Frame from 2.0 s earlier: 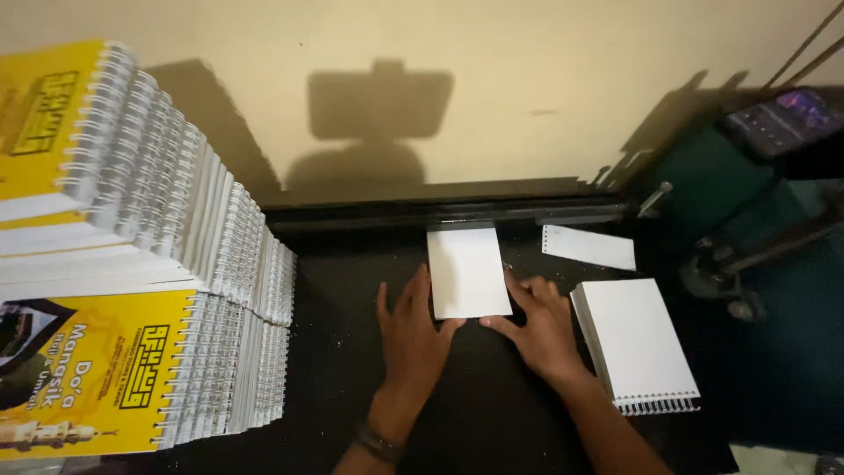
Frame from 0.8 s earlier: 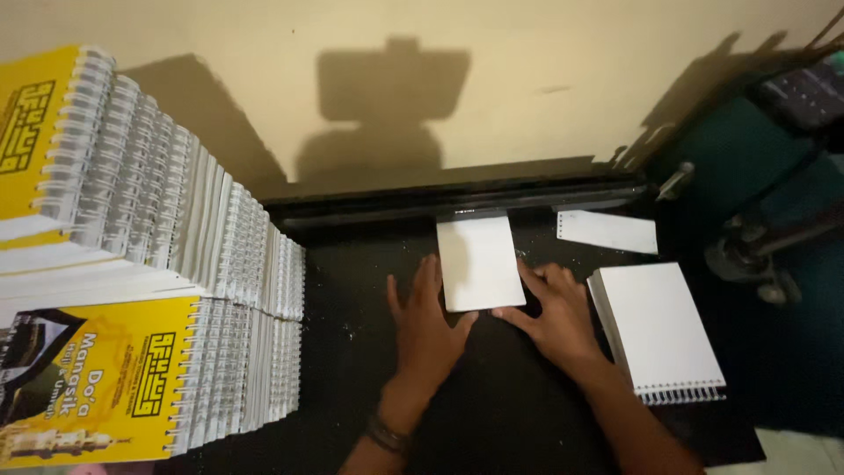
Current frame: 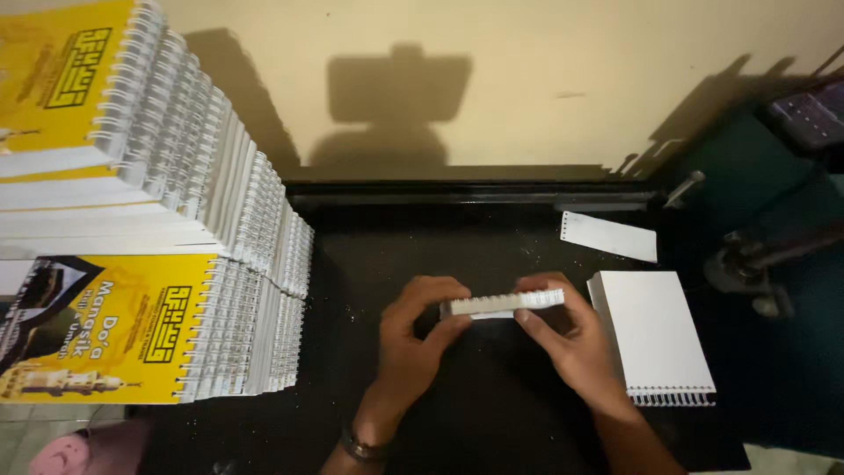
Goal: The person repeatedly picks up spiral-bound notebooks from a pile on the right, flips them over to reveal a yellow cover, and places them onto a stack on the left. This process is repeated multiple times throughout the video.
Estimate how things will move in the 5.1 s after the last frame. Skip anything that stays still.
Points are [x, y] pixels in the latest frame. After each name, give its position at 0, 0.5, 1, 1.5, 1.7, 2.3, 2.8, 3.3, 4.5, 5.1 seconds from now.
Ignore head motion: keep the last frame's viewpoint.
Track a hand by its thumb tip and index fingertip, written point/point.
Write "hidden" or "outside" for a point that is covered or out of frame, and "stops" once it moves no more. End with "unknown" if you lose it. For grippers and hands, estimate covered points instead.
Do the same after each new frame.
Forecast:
spiral notebook with yellow cover: [504, 305] [505, 305] [499, 268] [490, 283] [485, 283] [468, 260] [492, 289] [489, 282] [482, 288] [485, 295]
left hand: [468, 313]/[467, 295] [467, 311]/[467, 292] [511, 344]/[461, 266] [488, 318]/[486, 281] [492, 319]/[487, 285] [446, 290]/[441, 256] [438, 312]/[419, 258] [471, 302]/[430, 265] [456, 295]/[441, 266] [457, 302]/[448, 279]
right hand: [519, 312]/[518, 293] [507, 314]/[502, 292] [517, 294]/[507, 275] [481, 327]/[527, 246] [485, 322]/[522, 247] [552, 292]/[531, 299] [529, 312]/[529, 279] [536, 292]/[548, 277] [540, 291]/[540, 276] [527, 299]/[523, 284]

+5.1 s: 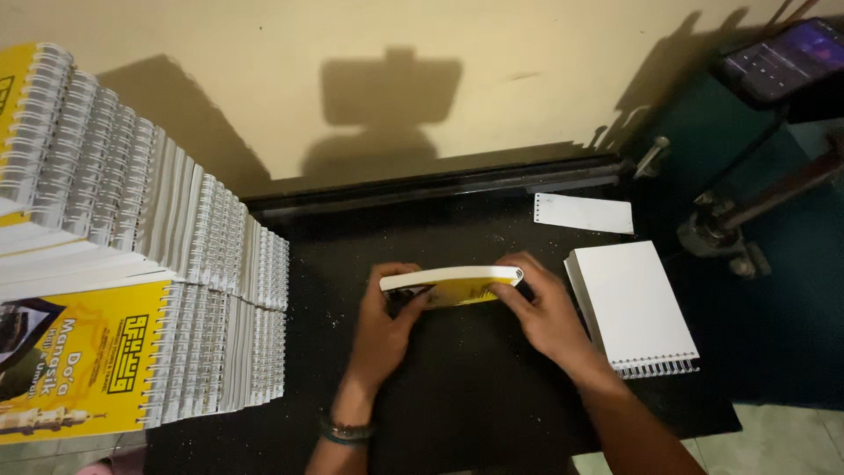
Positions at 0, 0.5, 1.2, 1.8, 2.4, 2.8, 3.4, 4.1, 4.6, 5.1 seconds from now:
spiral notebook with yellow cover: [452, 286] [463, 281] [449, 446] [266, 439] [58, 363] [67, 358] [71, 351] [50, 361] stops
spiral notebook with yellow cover: [634, 303] [634, 303] [634, 303] [634, 303] [634, 303] [634, 303] [634, 303] [634, 303] [643, 312] [727, 399]
left hand: [425, 297]/[413, 276] [421, 299]/[414, 278] [430, 463]/[403, 391] outside outside outside outside [321, 437]/[318, 407] [423, 394]/[429, 369] [416, 399]/[421, 373]
right hand: [496, 286]/[490, 271] [502, 287]/[502, 260] [500, 431]/[462, 320] [355, 407]/[352, 360] [110, 459]/[98, 344] [123, 449]/[81, 385] [73, 429]/[162, 309] [608, 384]/[598, 360] [663, 387]/[662, 369] [751, 349]/[746, 331]

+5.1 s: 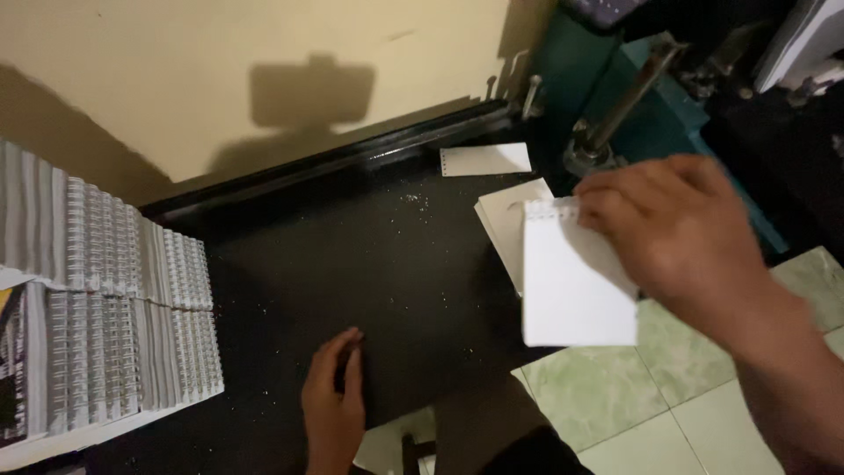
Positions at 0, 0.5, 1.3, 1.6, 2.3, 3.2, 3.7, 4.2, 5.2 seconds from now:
spiral notebook with yellow cover: [579, 273] [467, 357] [399, 360] [401, 359] [393, 287] [370, 217] stops
left hand: [354, 355]/[357, 332] [366, 371]/[345, 336] [394, 379]/[363, 341] [398, 374]/[368, 337] [373, 339]/[334, 311] [374, 266]/[329, 222] [374, 258]/[321, 219] [379, 255]/[324, 214] [376, 257]/[325, 221]
right hand: [597, 231]/[587, 216] [474, 318]/[467, 310] [443, 358]/[417, 328] [440, 355]/[418, 328] [431, 256]/[440, 231] [401, 260]/[410, 215] stops

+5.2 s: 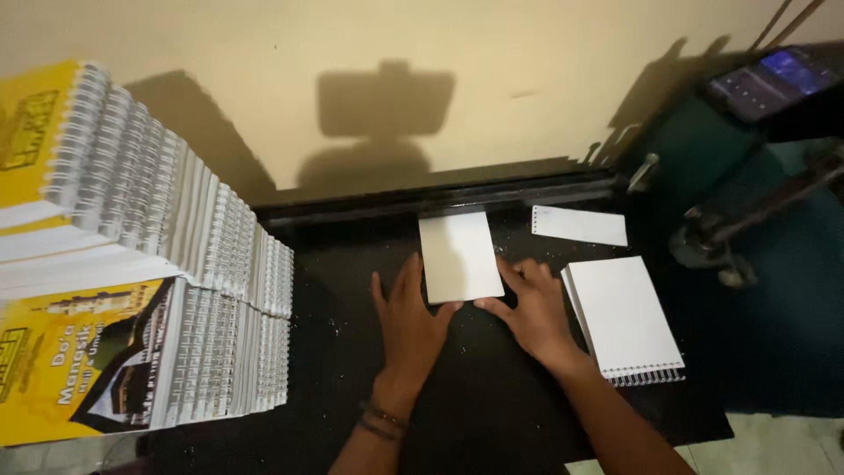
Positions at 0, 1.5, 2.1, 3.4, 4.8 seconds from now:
spiral notebook with yellow cover: [460, 256] [461, 255] [456, 259] [479, 302] [464, 283]
left hand: [461, 302]/[419, 255] [459, 303]/[415, 257] [445, 293]/[409, 265] [482, 345]/[440, 274] [442, 308]/[441, 285]
right hand: [481, 302]/[495, 258] [482, 301]/[499, 261] [487, 290]/[499, 268] [497, 297]/[483, 295] [484, 299]/[505, 249]

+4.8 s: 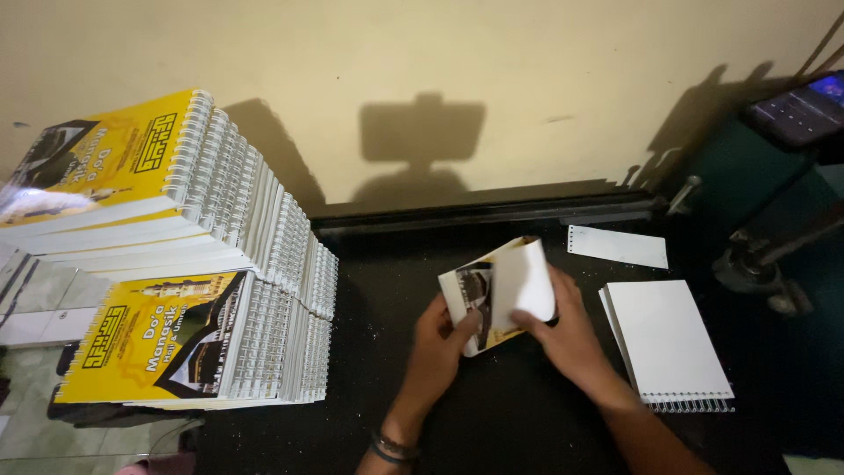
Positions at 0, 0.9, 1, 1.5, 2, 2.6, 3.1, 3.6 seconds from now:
spiral notebook with yellow cover: [498, 294] [482, 301] [480, 297] [489, 297] [486, 297] [479, 302] [494, 302] [498, 304]
left hand: [477, 316]/[476, 295] [463, 307]/[449, 291] [457, 304]/[447, 285] [454, 311]/[445, 293] [477, 314]/[445, 288] [464, 312]/[408, 256] [463, 314]/[444, 290] [456, 322]/[448, 300]
right hand: [518, 313]/[541, 265] [530, 302]/[533, 278] [536, 298]/[546, 271] [548, 310]/[555, 272] [536, 305]/[538, 281] [532, 310]/[532, 293] [542, 306]/[544, 281] [528, 313]/[532, 288]

